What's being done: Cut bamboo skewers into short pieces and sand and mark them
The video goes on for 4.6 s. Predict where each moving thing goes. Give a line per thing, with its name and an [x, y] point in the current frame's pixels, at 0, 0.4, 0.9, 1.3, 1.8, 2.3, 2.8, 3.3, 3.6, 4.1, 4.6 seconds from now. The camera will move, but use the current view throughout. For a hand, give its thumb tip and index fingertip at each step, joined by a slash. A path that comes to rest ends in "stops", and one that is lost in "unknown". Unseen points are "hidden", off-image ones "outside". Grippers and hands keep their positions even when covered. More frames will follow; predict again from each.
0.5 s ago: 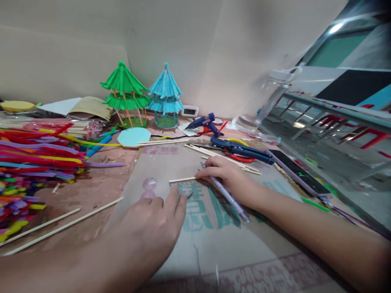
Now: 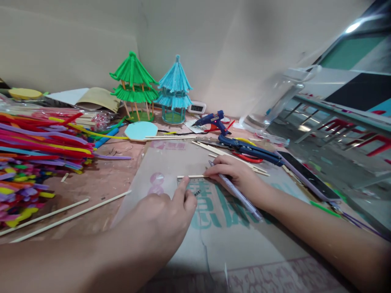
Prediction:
light purple pen: [236, 192] [236, 192] [237, 193] [237, 193] [236, 192] [237, 192] [237, 193] [237, 193] [260, 186] [257, 174] [259, 175]
left hand: [169, 208]/[186, 195] [177, 209]/[186, 196] [176, 210]/[187, 196] [177, 209]/[188, 195] [177, 211]/[189, 197] [177, 209]/[187, 195] [174, 208]/[185, 199] [166, 208]/[185, 198] [162, 209]/[185, 201] [157, 210]/[183, 201] [170, 208]/[185, 198]
right hand: [209, 177]/[204, 178] [210, 176]/[205, 178] [210, 176]/[203, 178] [210, 176]/[204, 178] [210, 176]/[204, 178] [210, 176]/[204, 179] [211, 177]/[205, 179] [212, 178]/[205, 178] [220, 169]/[213, 172] [219, 163]/[226, 166] [217, 163]/[223, 167]

